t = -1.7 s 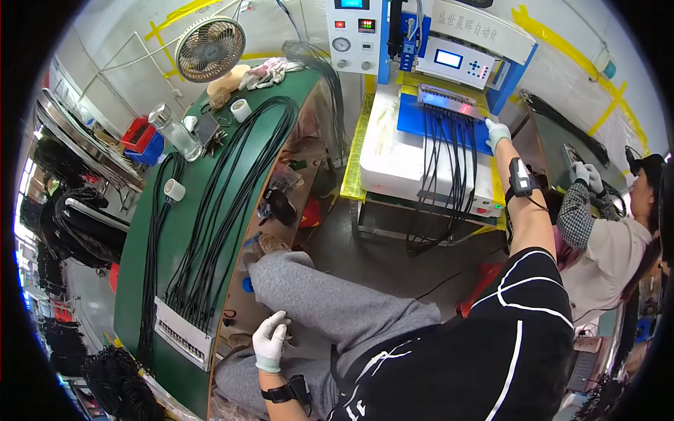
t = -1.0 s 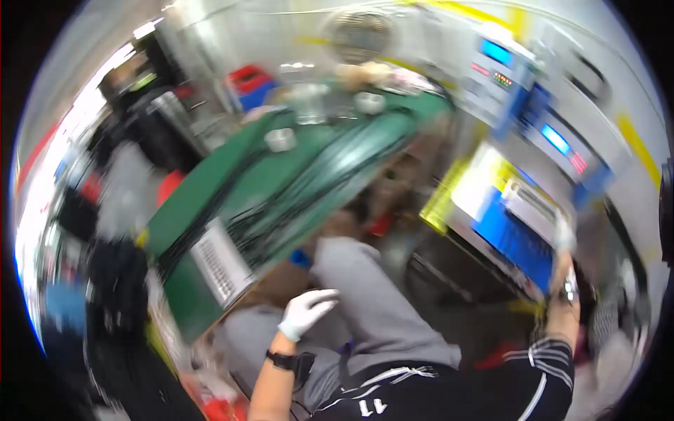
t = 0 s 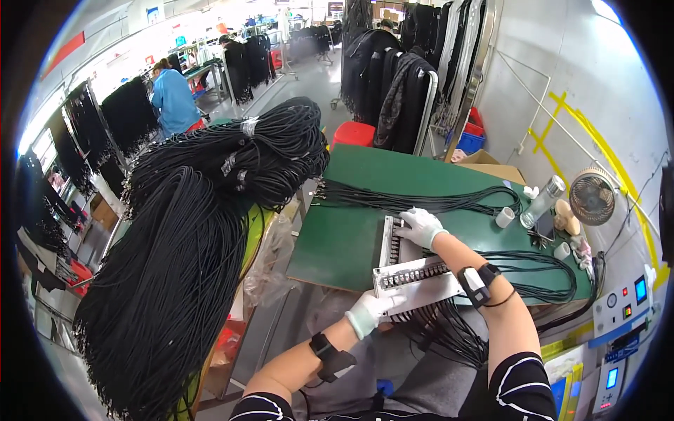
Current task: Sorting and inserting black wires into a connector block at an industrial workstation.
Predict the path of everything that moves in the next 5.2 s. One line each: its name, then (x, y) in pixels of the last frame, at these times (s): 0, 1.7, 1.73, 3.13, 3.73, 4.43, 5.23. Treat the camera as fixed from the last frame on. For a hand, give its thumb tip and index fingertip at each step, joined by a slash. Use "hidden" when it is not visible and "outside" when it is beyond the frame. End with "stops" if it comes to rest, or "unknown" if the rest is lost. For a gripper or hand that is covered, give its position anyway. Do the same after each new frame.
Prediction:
hinged metal cable fixture: (417, 284) (388, 236) (389, 236) (389, 233) (389, 238) (412, 260) (417, 269)
hinged metal cable fixture: (402, 240) (555, 413) (556, 414) (578, 399) stops
bundle of black cables: (448, 332) (434, 325) (435, 325) (443, 331) (441, 326) (453, 325) (462, 324)
bundle of black cables: (516, 274) outside outside (539, 416) stops
left hand: (401, 298)/(404, 288) (375, 243)/(381, 240) (374, 242)/(380, 240) (376, 239)/(381, 239) (379, 244)/(373, 239) (391, 286)/(374, 257) (378, 267)/(364, 222)
right hand: (399, 230)/(405, 217) outside outside outside outside (457, 269)/(458, 280) (480, 268)/(464, 260)

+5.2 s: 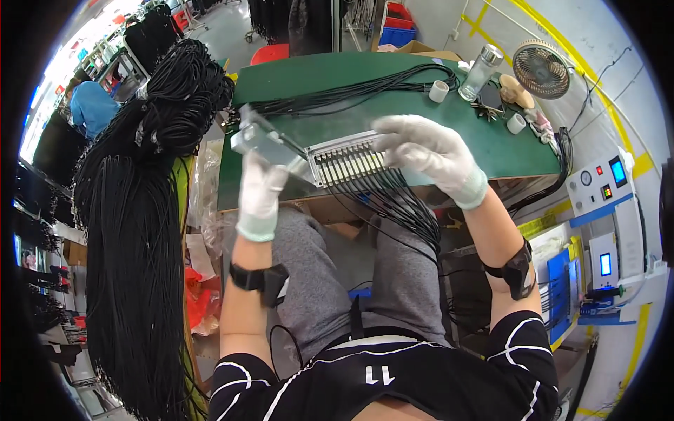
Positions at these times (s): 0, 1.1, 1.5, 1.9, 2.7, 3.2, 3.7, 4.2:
hinged metal cable fixture: (351, 161) (351, 163) (332, 161) (356, 141) stops
bundle of black cables: (400, 205) (376, 204) (366, 212) (385, 212) (319, 99) (373, 92) stops
left hand: (293, 165)/(272, 127) (307, 198)/(291, 157) (289, 194)/(283, 154) (352, 201)/(358, 176) (220, 110)/(229, 105) (233, 127)/(242, 131) (238, 135)/(243, 122) (327, 142)/(331, 146)
right hand: (400, 135)/(382, 132) (361, 203)/(348, 202) (358, 225)/(346, 229) (389, 228)/(376, 238) (394, 72)/(389, 71) (561, 317)/(571, 314) (513, 358)/(535, 351) (518, 345)/(537, 352)

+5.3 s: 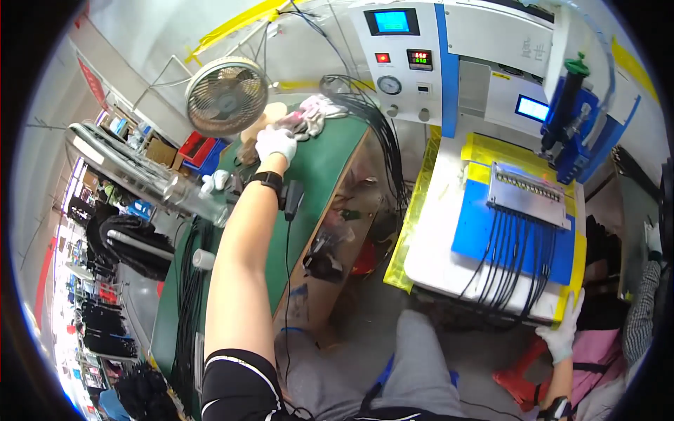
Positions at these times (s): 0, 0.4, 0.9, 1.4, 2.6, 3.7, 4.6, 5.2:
white and pink rag glove: (290, 126) (283, 113) (475, 183) (505, 153) (535, 236) (451, 159) (456, 157) (327, 147)
left hand: (294, 137)/(284, 132) (286, 116)/(275, 112) (461, 177)/(475, 171) (493, 152)/(500, 152) (534, 245)/(523, 232) (437, 150)/(445, 146) (439, 147)/(447, 143) (306, 139)/(313, 140)
right hand: (540, 331)/(574, 293) (537, 328)/(574, 290) (533, 326)/(568, 287) (535, 322)/(566, 289) (540, 315)/(562, 285) (546, 299)/(557, 286) (544, 298)/(555, 284) (555, 323)/(568, 291)

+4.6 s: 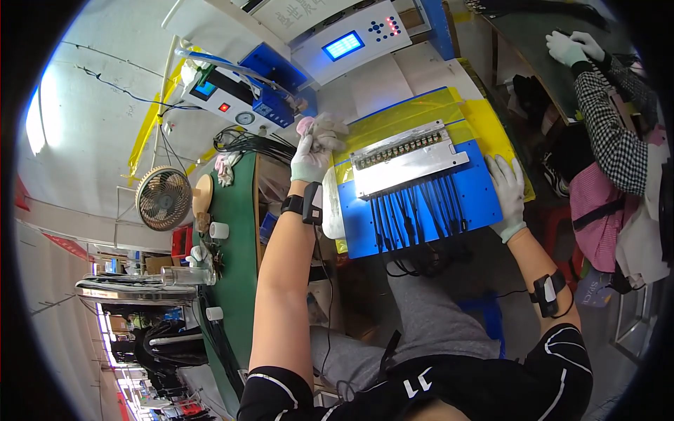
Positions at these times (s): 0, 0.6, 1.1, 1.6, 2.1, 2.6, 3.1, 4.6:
hinged metal cable fixture: hidden (246, 390) (246, 390) (261, 401) (265, 374) (268, 377) (269, 396) (263, 417)
white and pink rag glove: (322, 131) (238, 190) (226, 206) stops
left hand: (306, 134)/(312, 125) (223, 193)/(231, 190) (260, 321)/(262, 308) outside (268, 411)/(263, 408) outside/(279, 418) outside outside
right hand: (484, 185)/(484, 166) (522, 199)/(512, 162) (454, 254)/(443, 245) (345, 366)/(339, 364) (317, 386)/(310, 382) (278, 381)/(260, 378) (273, 385)/(259, 390) (269, 383)/(263, 384)

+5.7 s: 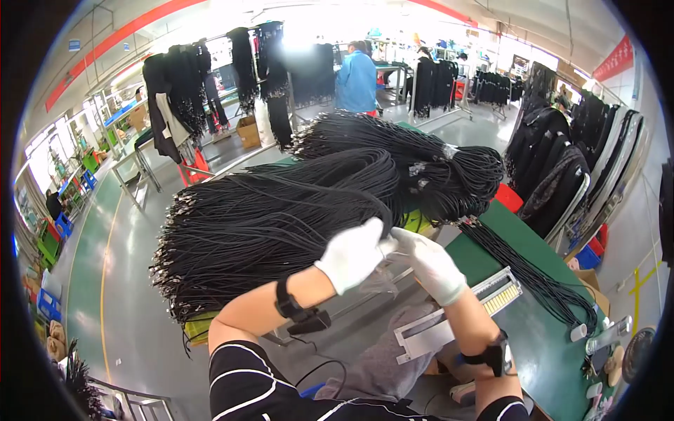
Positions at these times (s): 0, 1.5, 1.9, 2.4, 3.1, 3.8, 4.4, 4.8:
bundle of black cables: (374, 208) (507, 339) (538, 360) (539, 355) (546, 356) (548, 353) stops
left hand: (386, 247)/(376, 234) (412, 243)/(412, 240) (493, 315)/(495, 310) (448, 307)/(464, 281) (455, 326)/(468, 309) (477, 308)/(474, 303) (485, 325)/(475, 320) (479, 314)/(471, 312)
right hand: (411, 243)/(398, 232) (578, 365)/(576, 362) (549, 355)/(562, 340) (507, 331)/(510, 322) (503, 329)/(510, 322) (507, 329)/(511, 325) (481, 333)/(486, 328) (487, 330)/(491, 327)

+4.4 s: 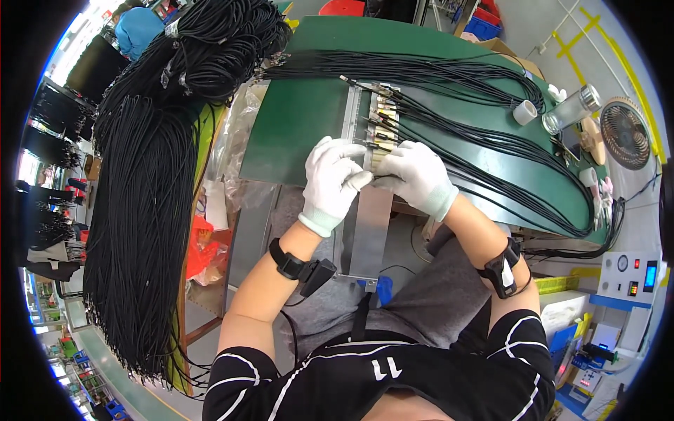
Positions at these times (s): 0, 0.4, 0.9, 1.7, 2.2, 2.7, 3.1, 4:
bundle of black cables: (495, 163) (494, 164) (493, 164) (503, 163) (511, 168) (502, 158) (499, 163) (520, 173)
left hand: (372, 175)/(355, 175) (354, 165)/(342, 168) (340, 154)/(337, 150) (373, 170)/(367, 152) (366, 167)/(354, 164) (334, 146)/(334, 141) (338, 147)/(341, 144) (374, 174)/(368, 159)
right hand: (376, 187)/(380, 174) (383, 176)/(387, 169) (399, 167)/(402, 166) (408, 151)/(411, 146) (373, 178)/(378, 167) (402, 156)/(404, 150) (400, 159)/(400, 153) (404, 152)/(409, 144)

